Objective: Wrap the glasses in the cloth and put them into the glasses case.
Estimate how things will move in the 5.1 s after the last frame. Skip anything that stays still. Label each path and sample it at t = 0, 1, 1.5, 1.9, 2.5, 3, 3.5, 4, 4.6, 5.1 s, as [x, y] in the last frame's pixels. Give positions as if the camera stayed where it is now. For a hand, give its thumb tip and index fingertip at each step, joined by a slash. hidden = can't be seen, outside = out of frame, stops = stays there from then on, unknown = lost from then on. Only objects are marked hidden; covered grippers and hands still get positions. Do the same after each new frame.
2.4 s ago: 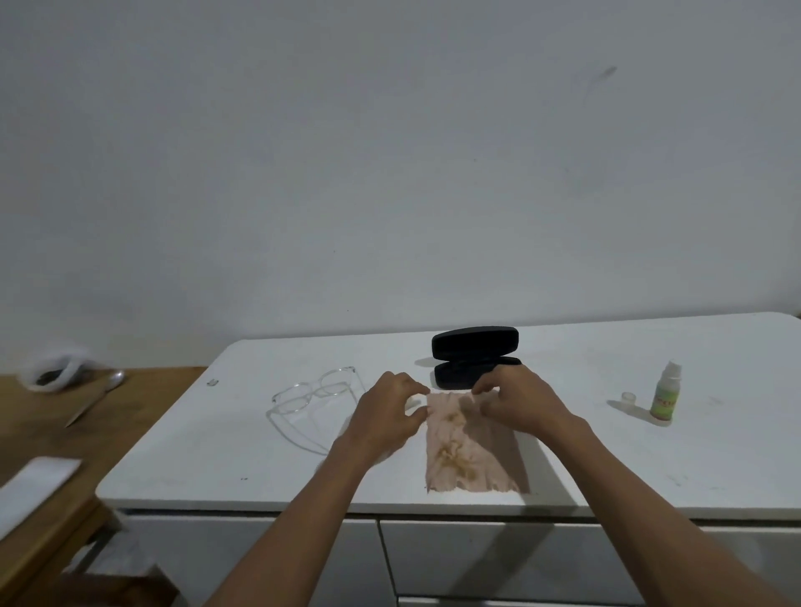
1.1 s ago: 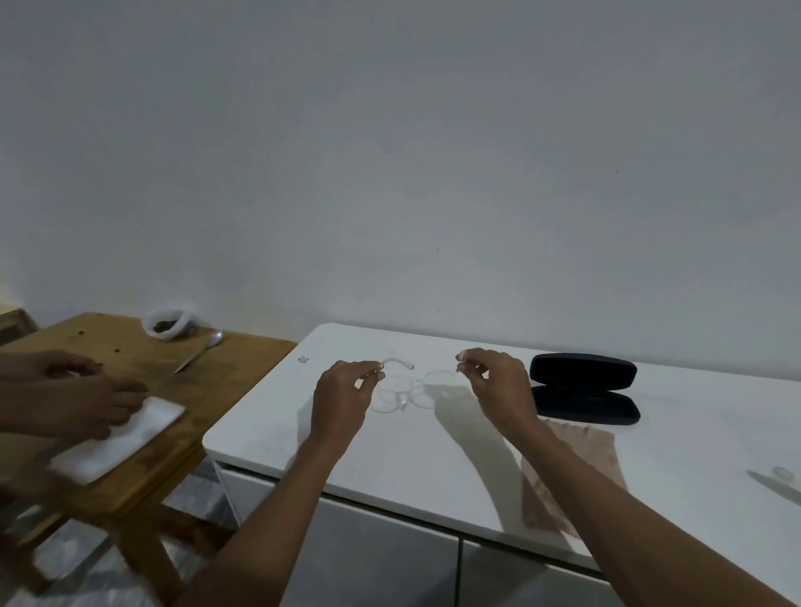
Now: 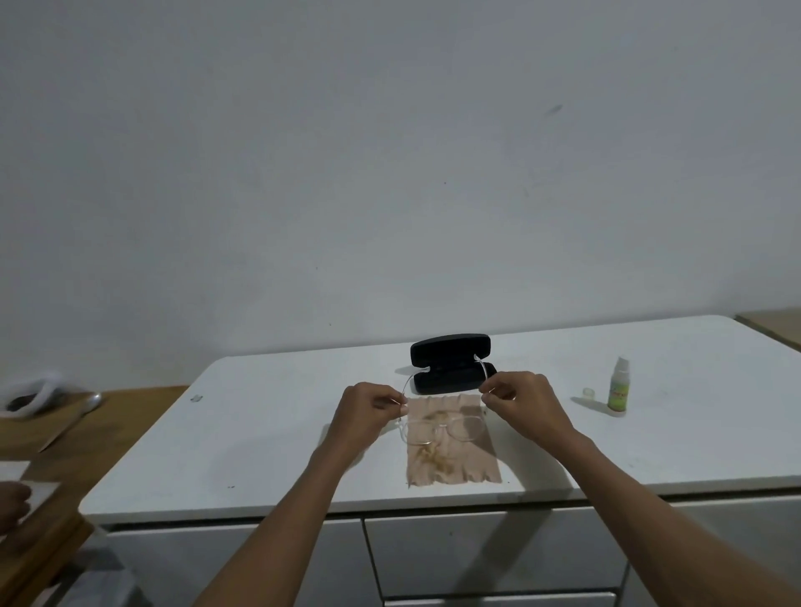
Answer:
left hand: [405, 414]/[404, 407] [418, 409]/[415, 405] [405, 400]/[412, 394] [412, 377]/[412, 415] [385, 424]/[388, 425] [417, 480]/[420, 468] [399, 424]/[408, 425] [411, 416]/[401, 425] [406, 415]/[406, 412] [402, 415]/[406, 407]
right hand: [487, 400]/[481, 397] [473, 404]/[475, 402] [497, 396]/[482, 397] [495, 400]/[485, 411] [518, 424]/[510, 427] [487, 475]/[485, 468] [477, 412]/[479, 421] [477, 404]/[475, 404] [466, 418]/[485, 399] [483, 397]/[487, 393]

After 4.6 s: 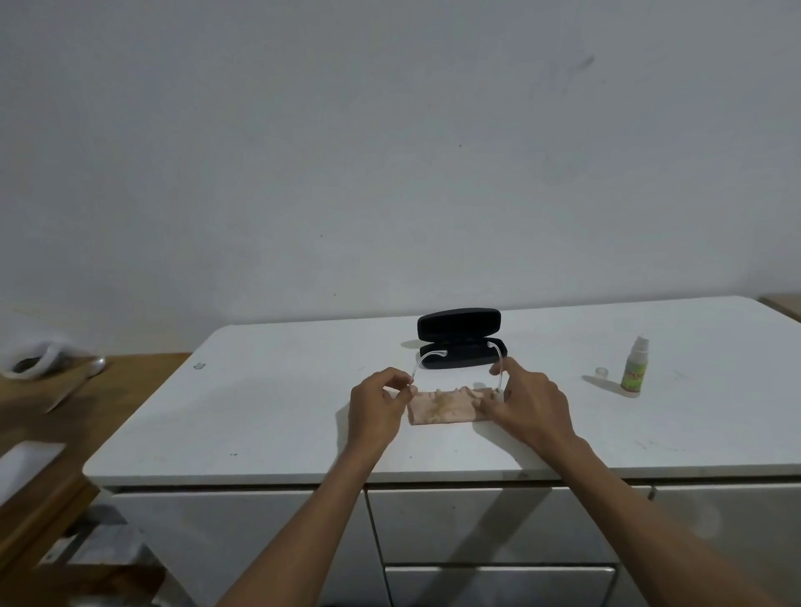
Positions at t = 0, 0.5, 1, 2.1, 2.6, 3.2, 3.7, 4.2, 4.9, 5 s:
clear-framed glasses: [453, 404] [454, 402] [457, 400] [458, 399] [459, 396] [460, 351] [465, 340] [463, 343] stops
beige cleaning cloth: [449, 407] [456, 406] [456, 406] [457, 407] [458, 402] [459, 358] [463, 346] [462, 348] stops
left hand: [412, 388]/[412, 385] [409, 388]/[413, 381] [422, 394]/[434, 384] [438, 421]/[441, 390] [438, 415]/[442, 384] [441, 368]/[449, 340] [445, 353]/[451, 329] [445, 352]/[448, 335] [429, 354]/[435, 354] [429, 353]/[436, 354]
right hand: [474, 394]/[495, 375] [493, 373]/[497, 369] [487, 372]/[489, 367] [475, 421]/[474, 385] [481, 410]/[477, 380] [482, 369]/[479, 339] [487, 356]/[482, 332] [481, 354]/[477, 332] [483, 348]/[483, 352] [485, 349]/[486, 354]

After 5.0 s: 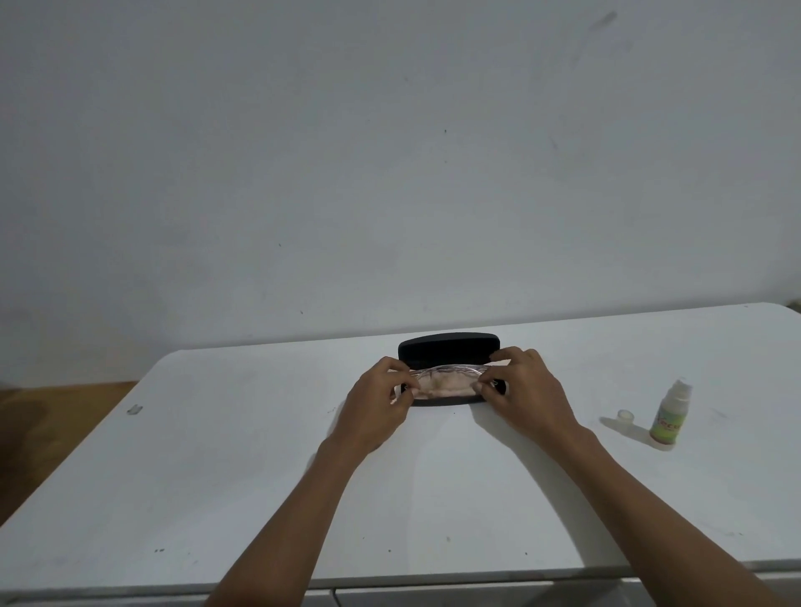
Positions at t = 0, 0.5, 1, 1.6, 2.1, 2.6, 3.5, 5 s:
black glasses case: [449, 364] [449, 364] [449, 364] [449, 364] [449, 364] [451, 367] [451, 377] [441, 339]
left hand: [412, 391]/[420, 392] [418, 396]/[420, 396] [416, 398]/[412, 400] [417, 397]/[415, 396] [402, 382]/[405, 390] [414, 338]/[415, 344] [415, 387]/[412, 368] [414, 353]/[410, 328]
right hand: [480, 383]/[481, 388] [484, 391]/[482, 392] [487, 391]/[494, 395] [491, 389]/[495, 396] [502, 364]/[502, 364] [485, 334]/[485, 337] [485, 377]/[492, 375] [468, 346]/[467, 328]

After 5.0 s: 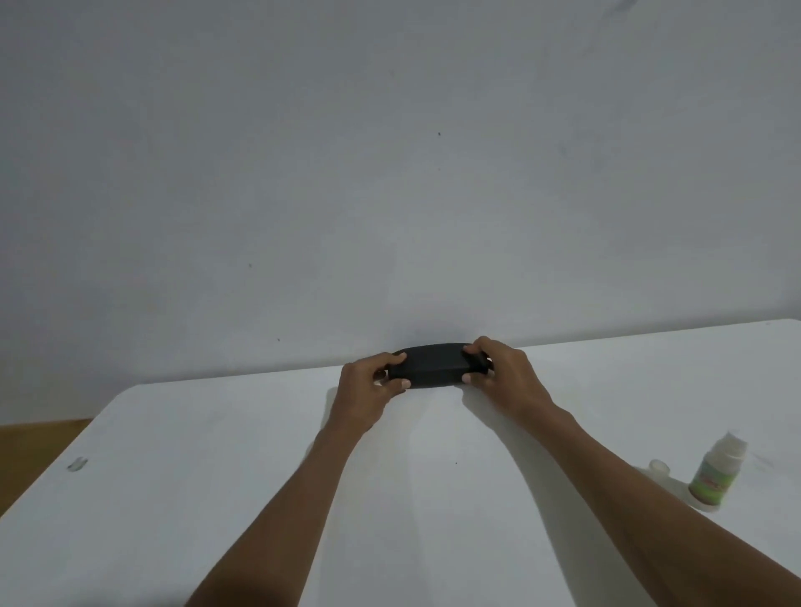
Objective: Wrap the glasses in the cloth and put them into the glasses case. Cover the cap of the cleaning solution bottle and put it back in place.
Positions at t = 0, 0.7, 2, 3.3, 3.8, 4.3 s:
small spray bottle with green label: [717, 472] [717, 472] [718, 469] [671, 424] [514, 350] [505, 333]
small clear bottle cap: [658, 469] [658, 469] [657, 417] [676, 387] [518, 323] [507, 307]
left hand: [407, 386]/[402, 357] [434, 382]/[426, 349] [669, 436]/[679, 425] [549, 427]/[525, 400] [463, 406]/[422, 388] [465, 409]/[423, 390]
right hand: [468, 376]/[467, 356] [493, 370]/[483, 347] [712, 470]/[718, 460] [665, 434]/[672, 433] [510, 348]/[515, 342] [498, 341]/[506, 329]

